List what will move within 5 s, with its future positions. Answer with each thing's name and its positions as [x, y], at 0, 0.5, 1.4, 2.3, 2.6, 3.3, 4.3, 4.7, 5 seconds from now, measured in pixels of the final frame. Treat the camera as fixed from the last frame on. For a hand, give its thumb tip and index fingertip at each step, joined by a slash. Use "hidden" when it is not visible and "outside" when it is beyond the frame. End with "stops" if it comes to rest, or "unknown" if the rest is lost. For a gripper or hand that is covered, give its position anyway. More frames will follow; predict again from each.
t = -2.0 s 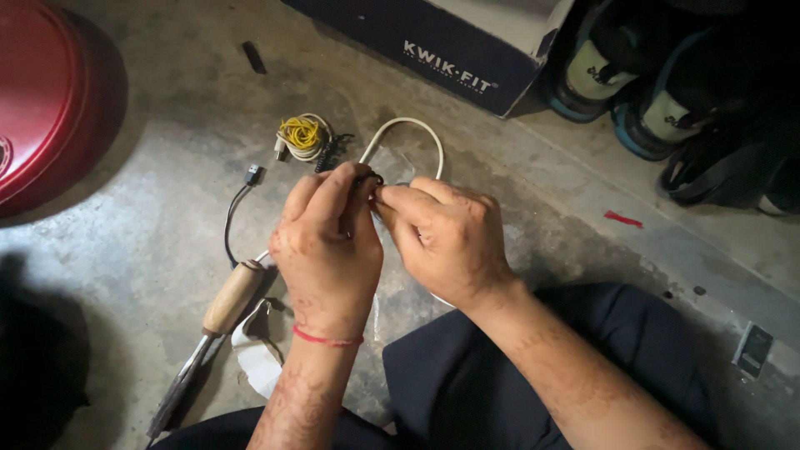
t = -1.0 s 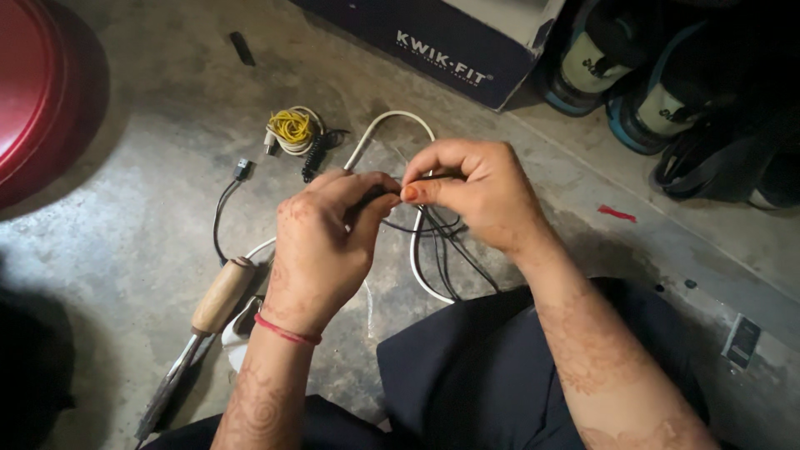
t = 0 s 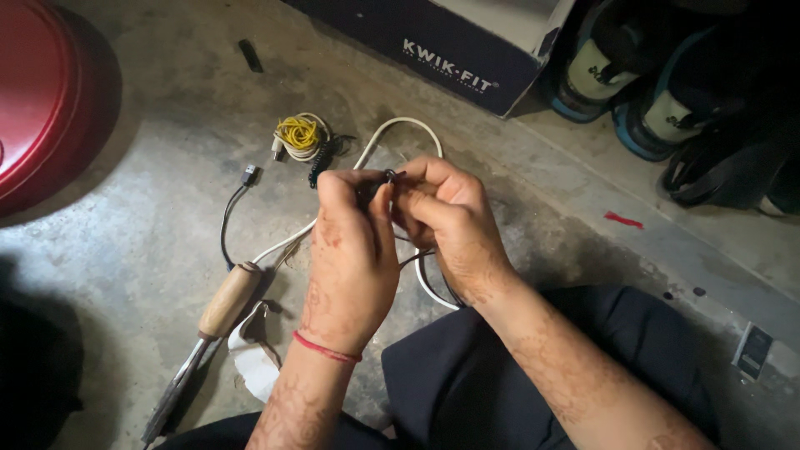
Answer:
thin black USB cable: [390, 183] [377, 185] [402, 219] [456, 224] [452, 217] [385, 183] [425, 234] [428, 221] [427, 219]
left hand: [388, 192]/[368, 181] [368, 184]/[360, 177] [383, 198]/[376, 192] [428, 236]/[438, 203] [416, 230]/[429, 196] [372, 191]/[369, 175] [393, 208]/[386, 198] [410, 215]/[403, 193] [411, 218]/[404, 159]
right hand: [401, 190]/[394, 187] [385, 217]/[377, 203] [407, 193]/[397, 180] [457, 193]/[444, 199] [452, 199]/[437, 212] [394, 205]/[390, 215] [408, 198]/[409, 186] [423, 186]/[420, 174] [425, 187]/[422, 173]

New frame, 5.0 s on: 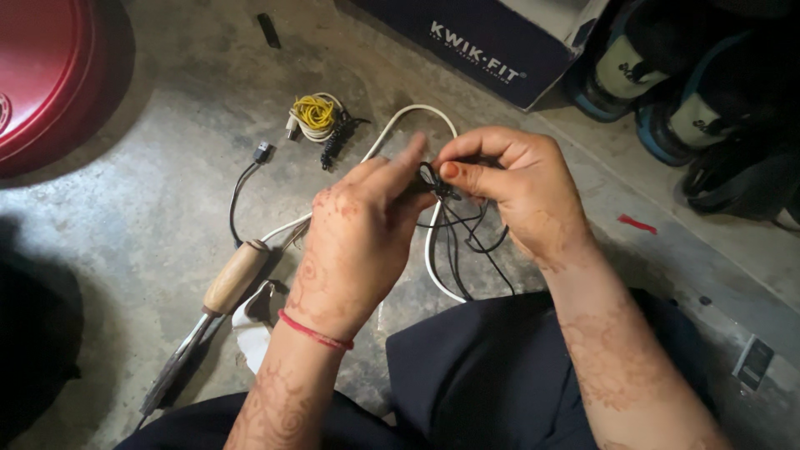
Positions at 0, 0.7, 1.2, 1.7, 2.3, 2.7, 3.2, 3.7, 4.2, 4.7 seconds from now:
thin black USB cable: [445, 202] [456, 189] [460, 190] [419, 159] [412, 168] [410, 168] [404, 168] [401, 163] [402, 162] [410, 163]
left hand: [429, 200]/[427, 138] [432, 196]/[428, 164] [430, 195]/[433, 160] [395, 165]/[388, 137] [392, 162]/[385, 139] [402, 170]/[389, 157] [401, 174]/[379, 167] [389, 172]/[372, 166] [399, 166]/[389, 154] [402, 170]/[392, 149]
right hand: [445, 170]/[442, 155] [463, 163]/[447, 163] [463, 156]/[448, 156] [417, 183]/[400, 183] [406, 200]/[405, 197] [412, 205]/[407, 203] [427, 188]/[422, 179] [418, 187]/[414, 174] [416, 188]/[413, 173] [418, 183]/[422, 167]

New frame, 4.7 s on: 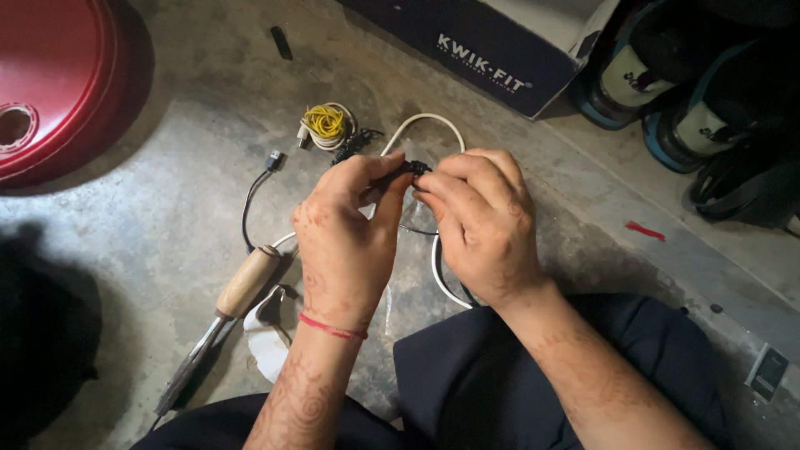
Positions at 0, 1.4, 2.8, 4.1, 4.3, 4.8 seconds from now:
thin black USB cable: [412, 171] [462, 203] [417, 181] [434, 196] [435, 228] [469, 212]
left hand: [404, 178]/[395, 159] [443, 212]/[446, 182] [414, 183]/[405, 162] [419, 190]/[419, 162] [416, 200]/[425, 167] [445, 210]/[451, 184]
right hand: [421, 191]/[424, 176] [470, 164]/[466, 156] [423, 211]/[424, 191] [442, 197]/[447, 181] [447, 196]/[448, 181] [482, 182]/[476, 178]

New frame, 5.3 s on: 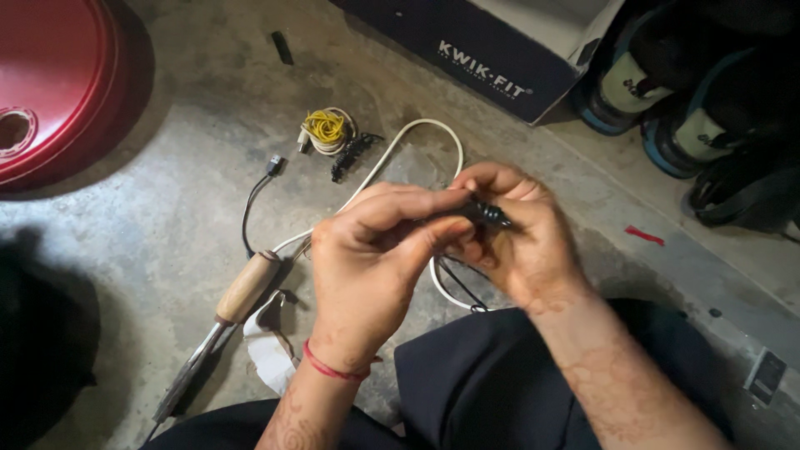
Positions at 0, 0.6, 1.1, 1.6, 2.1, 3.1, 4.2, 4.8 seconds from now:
thin black USB cable: [485, 216] [439, 197] [431, 188] [420, 188] [437, 247] [453, 189] [433, 204] [442, 261]
left hand: [460, 228]/[457, 194] [415, 198]/[404, 159] [416, 188]/[408, 173] [411, 190]/[403, 167] [420, 209]/[413, 176] [432, 200]/[402, 185] [413, 185]/[388, 173] [404, 190]/[411, 175]
right hand: [483, 187]/[466, 183] [441, 212]/[431, 224] [429, 229]/[413, 210] [436, 210]/[432, 196] [441, 212]/[446, 197] [448, 202]/[440, 190] [428, 203]/[440, 162] [436, 182]/[438, 170]

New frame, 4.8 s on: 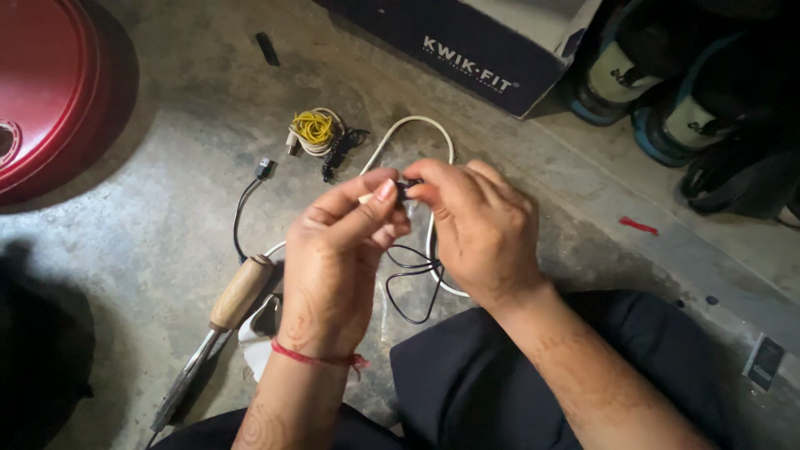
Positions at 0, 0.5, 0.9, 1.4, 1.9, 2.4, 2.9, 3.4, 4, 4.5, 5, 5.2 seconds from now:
thin black USB cable: [425, 260] [428, 262] [407, 204] [417, 200] [442, 280] [496, 280] [491, 280] [484, 283] [478, 282] stops
left hand: [384, 191]/[392, 175] [405, 203]/[397, 178] [400, 190]/[389, 174] [394, 184]/[380, 168] [402, 199]/[398, 183] [416, 223]/[417, 199] [423, 226]/[422, 185] [414, 212]/[410, 187] [419, 215]/[416, 192] stops
right hand: [415, 182]/[416, 169] [427, 179]/[426, 167] [416, 221]/[431, 148] [421, 213]/[421, 164] [429, 207]/[423, 183] [445, 207]/[436, 196] [441, 203]/[432, 194] [433, 190]/[426, 190] [438, 183]/[433, 193] [439, 183]/[431, 194] [442, 177]/[432, 192] [442, 176]/[432, 192]

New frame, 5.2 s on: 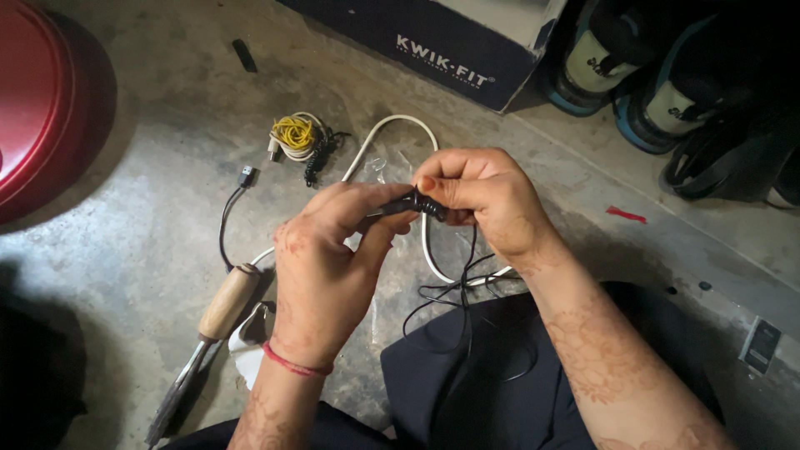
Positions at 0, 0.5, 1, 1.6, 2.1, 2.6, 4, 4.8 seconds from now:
thin black USB cable: [465, 275] [466, 276] [377, 194] [378, 210] [387, 241] [347, 173] [316, 197] [345, 178]
left hand: [404, 218]/[397, 191] [387, 196]/[380, 179] [262, 170]/[273, 161] [208, 155]/[191, 156] [374, 206]/[362, 204] [179, 174]/[148, 172] [186, 183]/[175, 206] [264, 190]/[221, 169]
right hand: [426, 177]/[417, 193] [420, 170]/[405, 184] [388, 204]/[382, 226] [431, 209]/[420, 209] [387, 195]/[380, 186] [418, 189]/[418, 183] [402, 220]/[406, 206] [432, 229]/[411, 212]

